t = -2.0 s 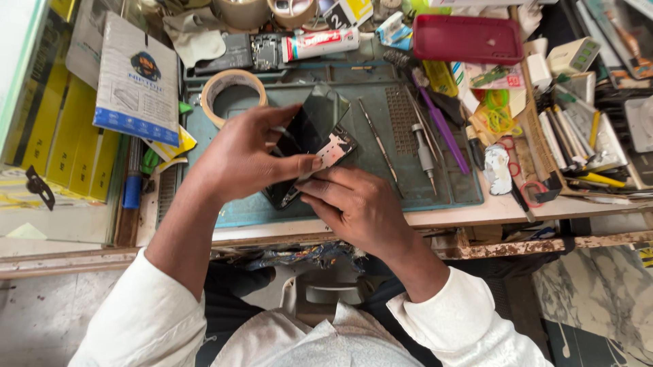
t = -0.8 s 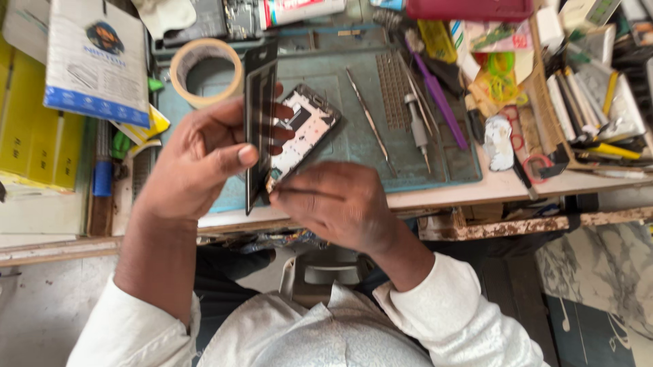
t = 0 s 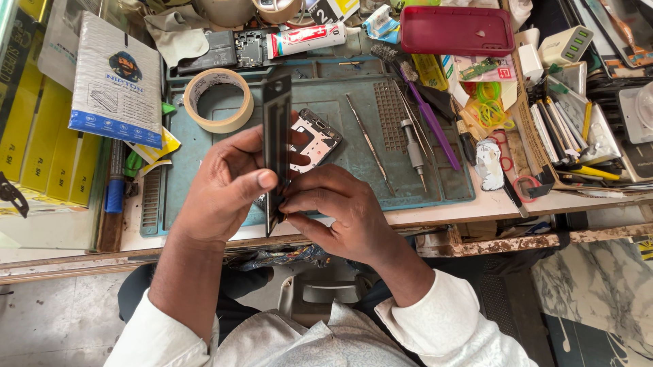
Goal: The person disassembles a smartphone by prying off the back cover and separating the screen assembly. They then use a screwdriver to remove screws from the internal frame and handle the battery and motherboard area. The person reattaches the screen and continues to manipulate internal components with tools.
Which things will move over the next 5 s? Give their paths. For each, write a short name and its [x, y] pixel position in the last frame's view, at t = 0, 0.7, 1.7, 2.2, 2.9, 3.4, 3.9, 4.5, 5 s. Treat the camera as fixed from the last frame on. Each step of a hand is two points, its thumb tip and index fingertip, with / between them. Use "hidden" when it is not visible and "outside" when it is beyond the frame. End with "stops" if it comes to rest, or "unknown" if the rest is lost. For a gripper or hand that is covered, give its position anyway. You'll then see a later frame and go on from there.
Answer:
black smartphone screen assembly: [276, 151] [288, 164] [290, 163] [286, 162] [283, 161] [280, 163] [270, 161] [269, 164] [250, 159]
left hand: [271, 177]/[291, 122] [286, 184]/[304, 135] [289, 184]/[300, 135] [284, 184]/[298, 134] [285, 189]/[294, 132] [280, 187]/[292, 132] [262, 186]/[283, 126] [260, 198]/[284, 132] [241, 197]/[272, 124]
right hand: [285, 223]/[286, 207] [290, 225]/[298, 215] [290, 229]/[291, 217] [291, 229]/[293, 216] [291, 223]/[292, 212] [293, 224]/[296, 213] [292, 224]/[291, 207] [293, 227]/[294, 212] [292, 219]/[290, 202]

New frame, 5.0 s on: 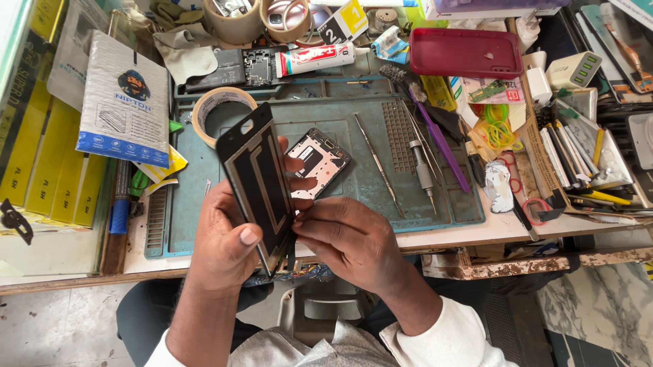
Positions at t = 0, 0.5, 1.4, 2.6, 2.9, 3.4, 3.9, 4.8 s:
black smartphone screen assembly: [260, 186] [258, 189] [240, 185] [274, 147] [284, 147] [284, 145] [283, 146] [281, 152]
left hand: [254, 230]/[282, 149] [233, 210]/[284, 150] [220, 212]/[261, 143] [308, 187]/[254, 111] [311, 186]/[264, 116] [313, 180]/[263, 116] [310, 177]/[259, 117] [305, 172]/[256, 129]
right hand: [299, 244]/[298, 227] [298, 245]/[296, 232] [295, 242]/[297, 229] [292, 220]/[294, 202] [293, 218]/[294, 203] [297, 218]/[297, 208] [299, 218]/[300, 215] [294, 226]/[292, 213]

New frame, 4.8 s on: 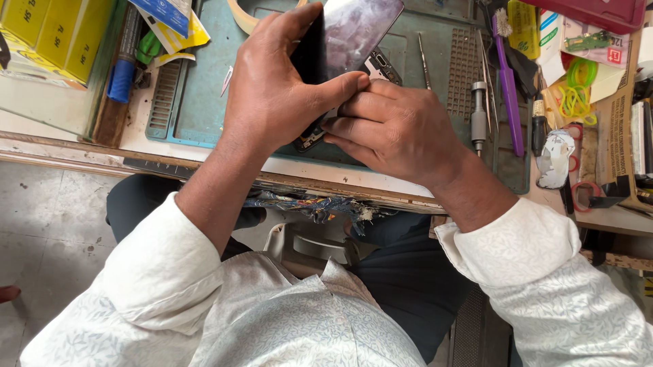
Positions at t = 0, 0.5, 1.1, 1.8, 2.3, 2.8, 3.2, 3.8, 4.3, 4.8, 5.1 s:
black smartphone screen assembly: [339, 46] [339, 48] [342, 57] [335, 62] [340, 60] [339, 58] [337, 60] [337, 61] [333, 62] [336, 62] [344, 67]
left hand: [361, 80]/[315, 5] [357, 82]/[313, 7] [358, 91]/[328, 20] [356, 97]/[323, 28] [357, 95]/[322, 25] [356, 94]/[322, 22] [355, 88]/[324, 25] [362, 90]/[325, 27] [359, 87]/[324, 38] [357, 92]/[324, 28] [356, 106]/[323, 17]
right hand: [330, 141]/[333, 125] [329, 141]/[335, 127] [328, 140]/[334, 133] [338, 130]/[336, 130] [339, 132]/[337, 132] [334, 135]/[336, 129] [332, 136]/[336, 129] [335, 133]/[345, 133] [336, 127]/[338, 128] [340, 142]/[357, 128] [372, 128]/[376, 46]

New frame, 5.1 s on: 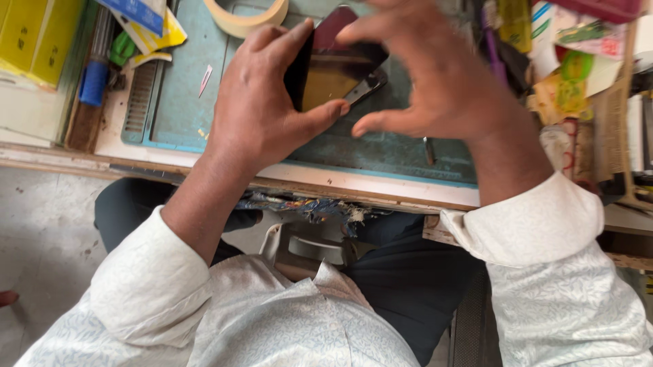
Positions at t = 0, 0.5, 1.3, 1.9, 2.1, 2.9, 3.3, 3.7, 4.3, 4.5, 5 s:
black smartphone screen assembly: [326, 66] [333, 80] [335, 60] [331, 62] stops
opened smartphone body with exposed metal frame: [339, 98] [330, 93] [330, 86] stops
left hand: [340, 107]/[302, 15] [324, 146]/[302, 31] [269, 97]/[234, 71] [301, 153]/[277, 99] [310, 163]/[272, 103] [327, 185]/[270, 106] [337, 177]/[278, 107] [334, 176]/[273, 107] [326, 198]/[278, 117] [328, 197]/[280, 113] [327, 198]/[276, 100]
right hand: [357, 128]/[356, 43] [363, 112]/[341, 46] [371, 109]/[359, 44] [365, 115]/[359, 41] [363, 117]/[358, 41] [359, 112]/[357, 30] [356, 112]/[356, 31] [356, 113]/[356, 30] [360, 115]/[359, 37] stops

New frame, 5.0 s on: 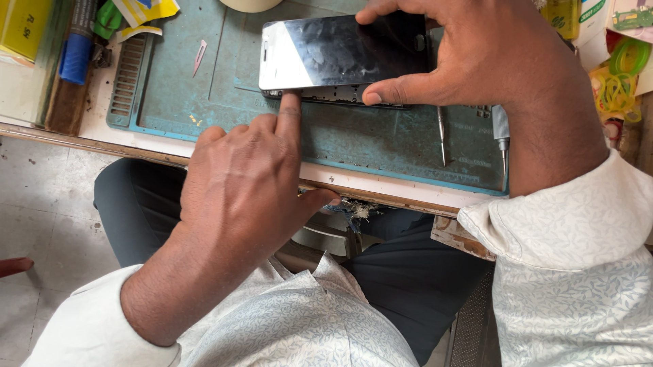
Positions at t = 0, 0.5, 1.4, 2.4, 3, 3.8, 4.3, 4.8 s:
black smartphone screen assembly: [343, 51] [347, 54] hidden [309, 9] [294, 13] [248, 35] [239, 55] [241, 46]
left hand: [333, 201]/[280, 91] [329, 198]/[278, 96] [305, 124]/outside [299, 92]/outside [287, 85]/outside [286, 110]/outside [286, 115]/outside [290, 118]/outside

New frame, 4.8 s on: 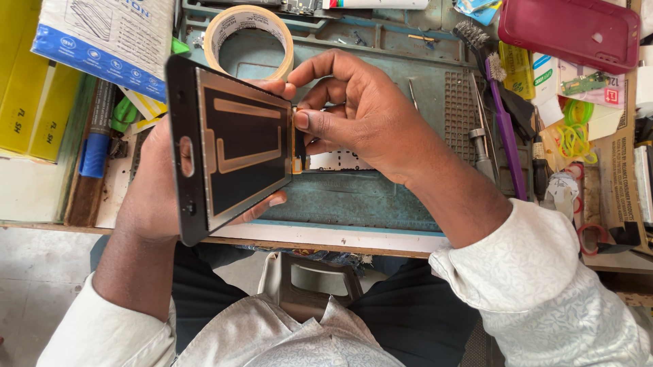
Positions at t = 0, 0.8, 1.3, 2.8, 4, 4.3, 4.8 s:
black smartphone screen assembly: [233, 145] [278, 100] [293, 95] [295, 100] [303, 100] [299, 101] [288, 94]
left hand: [280, 206]/[266, 101] [280, 186]/[272, 78] [279, 183]/[278, 77] [281, 177]/[277, 84] [282, 182]/[275, 85] [283, 183]/[273, 82] [274, 171]/[266, 82]
right hand: [298, 118]/[292, 87] [318, 132]/[313, 123] [320, 160]/[308, 155] [313, 169]/[302, 166] [316, 162]/[303, 155] [313, 164]/[300, 156] [310, 157]/[301, 151]

